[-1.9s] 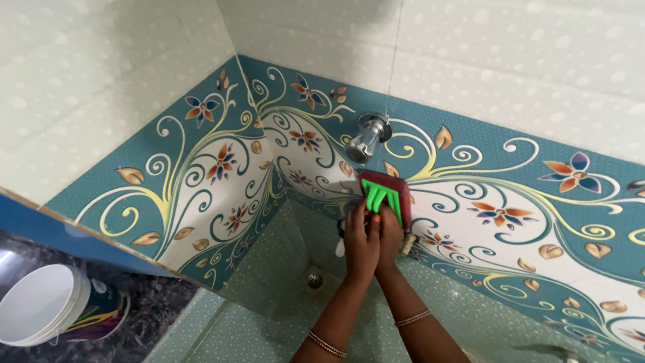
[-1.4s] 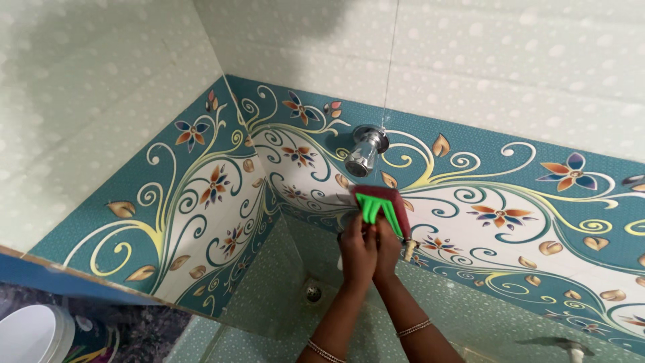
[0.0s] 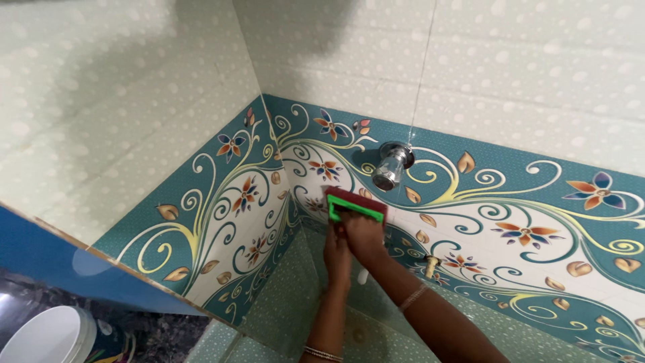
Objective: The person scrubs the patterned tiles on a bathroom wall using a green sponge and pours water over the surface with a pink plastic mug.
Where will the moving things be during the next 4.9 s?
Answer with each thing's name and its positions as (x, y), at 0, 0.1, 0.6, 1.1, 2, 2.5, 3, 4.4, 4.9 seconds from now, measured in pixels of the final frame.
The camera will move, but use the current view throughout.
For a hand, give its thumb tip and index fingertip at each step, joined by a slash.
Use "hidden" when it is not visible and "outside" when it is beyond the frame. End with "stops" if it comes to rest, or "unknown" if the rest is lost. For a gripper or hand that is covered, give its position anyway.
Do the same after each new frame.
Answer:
green and maroon scrubbing sponge: (357, 207) (365, 205) (455, 244) (508, 94) (515, 52) (485, 90) (533, 54) outside outside
left hand: (340, 227)/(332, 217) (350, 228)/(341, 215) (453, 284)/(433, 252) (498, 152)/(483, 103) (508, 64)/(481, 35) (510, 70)/(483, 41) (525, 64)/(504, 52) outside outside
right hand: (346, 227)/(344, 215) (355, 224)/(351, 210) (439, 262)/(441, 246) (495, 135)/(508, 97) unknown

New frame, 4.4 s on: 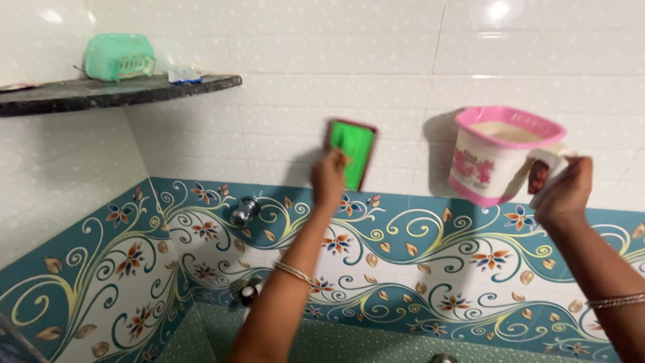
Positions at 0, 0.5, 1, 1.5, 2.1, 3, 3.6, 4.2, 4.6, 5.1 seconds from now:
green and maroon scrubbing sponge: (350, 153) (379, 93) (330, 192) (396, 255) (435, 222) (442, 273) (568, 235) (481, 285) (505, 301) (574, 251)
pink and white plastic mug: (501, 154) (489, 166) (534, 205) (508, 171) (586, 284) outside outside outside outside outside
left hand: (344, 156)/(345, 158) (369, 88)/(367, 82) (321, 200)/(328, 192) (406, 268)/(410, 264) (442, 232)/(456, 220) (453, 289)/(460, 280) (589, 253)/(595, 242) (491, 306)/(500, 297) (519, 314)/(525, 309) (589, 267)/(601, 257)
right hand: (573, 155)/(549, 174) (560, 173)/(540, 182) (593, 184)/(567, 201) (506, 109)/(514, 148) (638, 279)/(613, 287) outside outside outside outside outside

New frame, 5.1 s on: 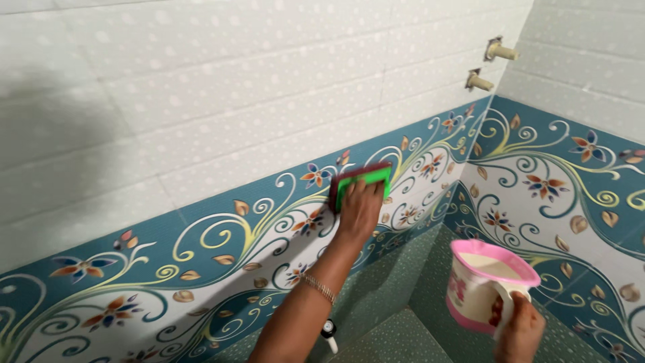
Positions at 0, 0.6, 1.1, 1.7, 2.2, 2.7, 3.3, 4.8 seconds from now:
green and maroon scrubbing sponge: (362, 185) (329, 142) (355, 217) (407, 72) (403, 172) (357, 223) (371, 200) (278, 282)
pink and white plastic mug: (487, 285) (525, 288) (524, 306) (594, 338) (607, 353) (595, 333) (557, 312) (474, 291)
left hand: (374, 196)/(380, 183) (352, 159)/(352, 140) (367, 227)/(372, 217) (432, 76)/(431, 78) (416, 181)/(416, 180) (373, 235)/(373, 223) (390, 211)/(385, 199) (292, 299)/(286, 296)
right hand: (520, 294)/(504, 297) (567, 319)/(544, 315) (574, 340)/(556, 325) outside/(623, 362) outside outside/(618, 362) outside/(584, 343) (523, 342)/(499, 337)

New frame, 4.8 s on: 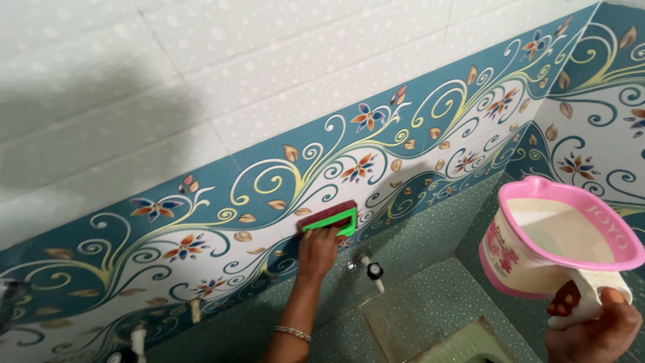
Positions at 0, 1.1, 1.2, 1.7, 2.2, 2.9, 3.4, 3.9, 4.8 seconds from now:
green and maroon scrubbing sponge: (329, 221) (270, 224) (260, 231) (247, 237) (100, 193) (227, 247) (69, 203) (254, 233) (265, 158)
pink and white plastic mug: (552, 240) (361, 198) (325, 189) (314, 212) (342, 250) (374, 282) (375, 274) (392, 270) (444, 262)
left hand: (342, 237)/(337, 234) (285, 240)/(282, 229) (275, 245)/(271, 239) (261, 250)/(259, 249) (119, 209)/(112, 199) (239, 256)/(239, 253) (74, 226)/(65, 216) (269, 248)/(266, 246) (277, 178)/(277, 166)
right hand: (610, 297)/(577, 290) (374, 181)/(370, 200) (317, 156)/(337, 187) (347, 177)/(335, 200) (386, 249)/(372, 262) (416, 289)/(402, 300) (423, 283)/(407, 293) (440, 281)/(423, 287) (499, 284)/(476, 288)

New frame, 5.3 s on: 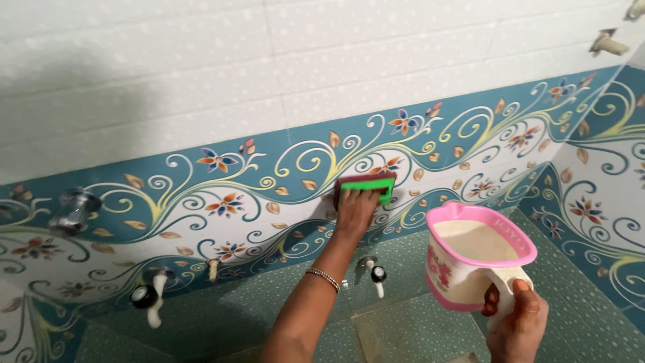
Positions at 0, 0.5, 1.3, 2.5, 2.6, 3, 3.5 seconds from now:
green and maroon scrubbing sponge: (365, 189) (439, 75) (364, 215) (293, 232) (284, 237) (225, 223) (153, 147)
pink and white plastic mug: (474, 256) (534, 258) (531, 263) (415, 245) (418, 245) (416, 247) (389, 244)
left hand: (378, 201)/(380, 187) (453, 89)/(457, 77) (373, 229)/(369, 228) (303, 245)/(301, 239) (295, 251)/(292, 246) (225, 242)/(228, 228) (152, 168)/(149, 152)
right hand: (524, 287)/(501, 283) (588, 298)/(557, 296) (582, 301)/(553, 302) (460, 272)/(440, 275) (461, 271)/(441, 274) (459, 273)/(438, 277) (430, 266)/(412, 268)

